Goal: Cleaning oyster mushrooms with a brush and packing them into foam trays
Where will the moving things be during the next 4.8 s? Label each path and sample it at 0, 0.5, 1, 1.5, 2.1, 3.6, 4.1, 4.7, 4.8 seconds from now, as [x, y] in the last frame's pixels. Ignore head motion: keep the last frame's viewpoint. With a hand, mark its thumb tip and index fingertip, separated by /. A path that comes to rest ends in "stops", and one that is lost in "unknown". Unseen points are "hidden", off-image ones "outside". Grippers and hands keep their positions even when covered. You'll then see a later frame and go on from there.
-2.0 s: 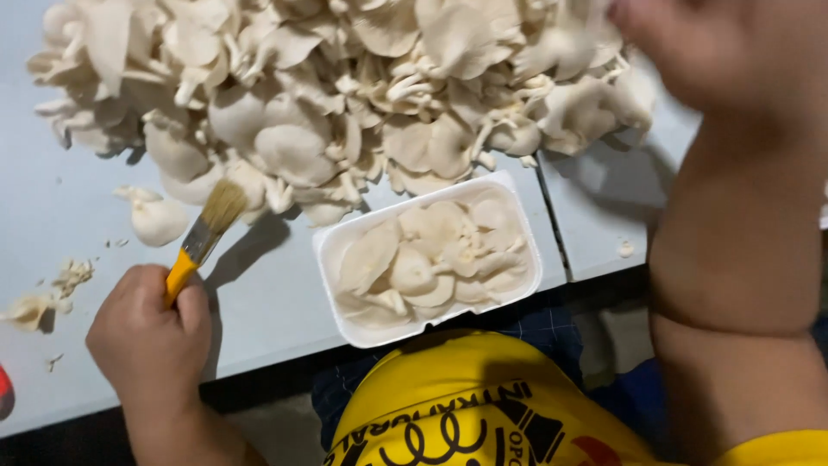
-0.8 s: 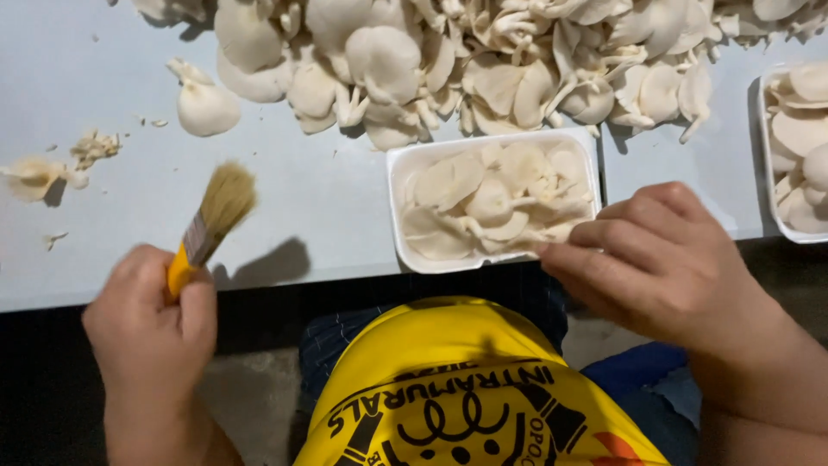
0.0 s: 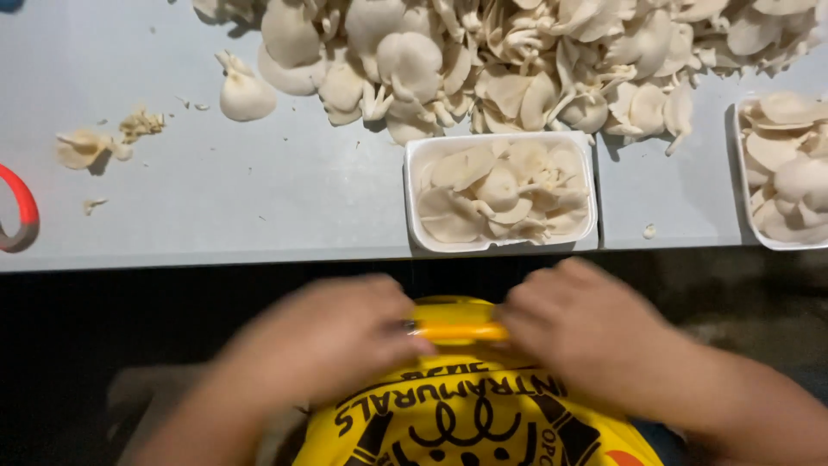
yellow-handled paintbrush: [453, 331] [613, 325] [727, 285] [513, 202] [484, 107] [425, 60] [426, 36] [213, 218] [220, 215]
oyster mushroom with split cap: hidden hidden hidden hidden hidden outside outside [557, 159] [547, 166]
left hand: [419, 328]/[407, 334] [429, 149]/[390, 207] [426, 149]/[392, 210] [428, 149]/[398, 196] [406, 136]/[380, 176] [389, 91]/[373, 83] [376, 47]/[379, 44] [200, 248]/[177, 269] [206, 248]/[184, 268]
right hand: [502, 348]/[500, 314] [564, 307]/[582, 297] [686, 271]/[717, 267] [536, 170]/[514, 148] [499, 86]/[490, 85] outside outside [584, 165]/[579, 147] [577, 173]/[566, 162]

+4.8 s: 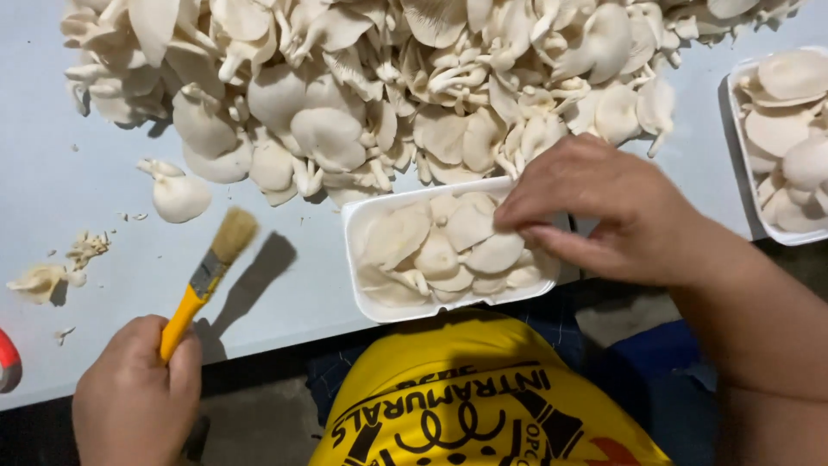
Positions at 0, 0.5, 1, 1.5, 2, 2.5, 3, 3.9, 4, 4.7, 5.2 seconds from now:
yellow-handled paintbrush: [189, 306] [216, 293] [206, 289] [207, 290] [207, 296] [207, 297] [210, 300] [237, 241] [282, 233] [225, 266] [176, 314]
tiny mushroom fragment: [632, 241] [632, 241] [632, 241] [631, 234] [541, 277] hidden hidden hidden hidden hidden hidden
small round oyster mushroom: [656, 104] [656, 104] [656, 104] [656, 104] [656, 104] [656, 104] [649, 103] [515, 32] [446, 88] [384, 205] [443, 260]
left hand: [180, 344]/[163, 368] [200, 336]/[184, 356] [201, 321]/[189, 356] [204, 316]/[186, 354] [206, 325]/[185, 356] [204, 328]/[183, 356] [205, 329]/[187, 356] [204, 260]/[196, 277] [238, 253]/[233, 252] [204, 318]/[181, 315] [152, 353]/[147, 380]
right hand: [522, 235]/[504, 230] [565, 153]/[554, 143] [695, 121]/[688, 110] [642, 238]/[638, 234] [543, 286]/[547, 270] [512, 275]/[520, 274] [647, 101]/[650, 96] [539, 41]/[534, 23] [474, 93]/[456, 68] [404, 210]/[358, 173] [461, 295]/[436, 282]

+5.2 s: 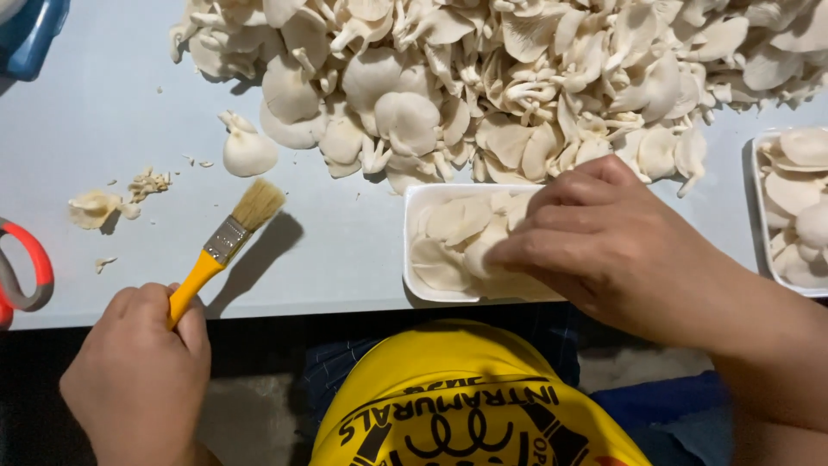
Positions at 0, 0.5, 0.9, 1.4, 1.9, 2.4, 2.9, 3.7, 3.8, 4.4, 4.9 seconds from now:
yellow-handled paintbrush: [204, 269] [206, 274] [211, 273] [213, 277] [257, 315] [336, 334] [291, 332] [371, 313] [392, 314] [393, 298] [338, 330]
white foam tray: [499, 243] [499, 243] [499, 243] [499, 243] [499, 243] [492, 243] [490, 244] [479, 237] [482, 240] [480, 235] [484, 234]
left hand: [175, 303]/[165, 329] [179, 310]/[170, 330] [183, 308]/[175, 327] [187, 311]/[177, 332] [230, 329]/[218, 337] [281, 352]/[268, 367] [239, 371]/[215, 386] [282, 362]/[303, 385] [304, 349]/[323, 377] [396, 318]/[356, 379] [259, 361]/[236, 369]
right hand: [509, 280]/[490, 264] [513, 274]/[492, 243] [500, 268]/[500, 242] [493, 264]/[498, 248] [472, 299]/[440, 275] [459, 273]/[443, 248] [453, 283]/[441, 252] [461, 253]/[442, 235] [461, 253]/[441, 235] [459, 248]/[438, 234] [451, 256]/[438, 247]

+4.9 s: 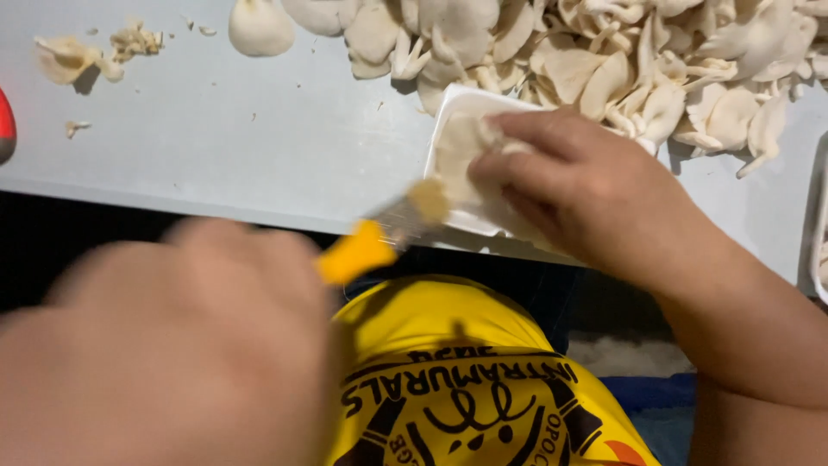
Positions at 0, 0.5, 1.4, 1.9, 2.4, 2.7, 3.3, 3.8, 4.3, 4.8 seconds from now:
yellow-handled paintbrush: [352, 254] [269, 244] [125, 228] [164, 32] [418, 42] [440, 32] [448, 22] [451, 2] [445, 1] [414, 5]
oval-capped oyster mushroom: hidden hidden outside outside outside outside [658, 51] [518, 141] [507, 159] [507, 157]
right hand: [497, 190]/[486, 176] [502, 242]/[481, 200] outside outside outside outside [692, 74]/[715, 55] [544, 165]/[545, 147] [559, 182]/[534, 140] [584, 216]/[580, 189]

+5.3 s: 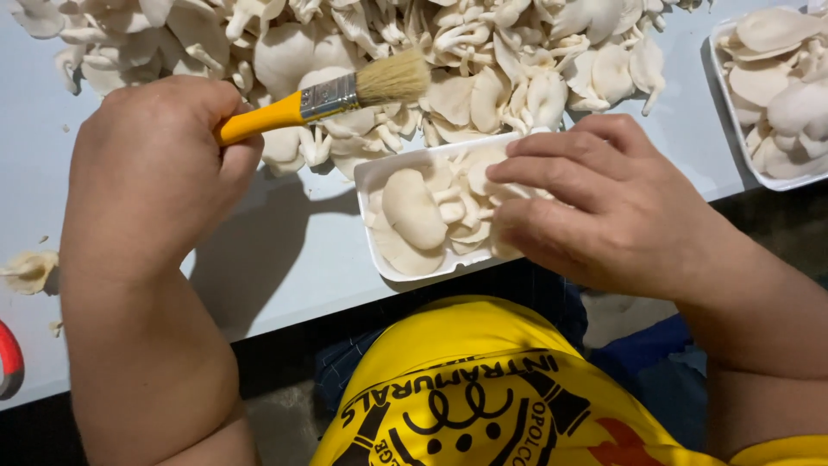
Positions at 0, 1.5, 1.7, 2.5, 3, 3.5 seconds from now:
right hand: [490, 228]/[502, 210] [518, 197]/[507, 180] [523, 197]/[506, 179] [532, 209]/[528, 194] [508, 219]/[508, 194] [687, 197]/[696, 172]

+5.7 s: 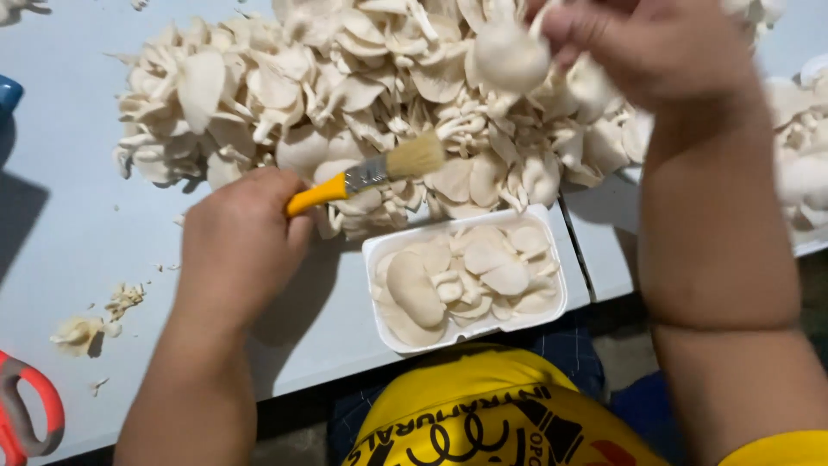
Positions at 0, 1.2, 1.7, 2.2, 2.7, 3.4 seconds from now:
yellow-handled paintbrush: [329, 190] [333, 193] [333, 193] [337, 192] [330, 190] [276, 174]
long-stemmed oyster mushroom: hidden [444, 236] [430, 249] [430, 252] [432, 250] [435, 248]
left hand: [299, 216]/[304, 207] [296, 217]/[286, 217] [298, 218]/[286, 215] [295, 217]/[286, 219] [289, 217]/[281, 219] [240, 208]/[240, 209]

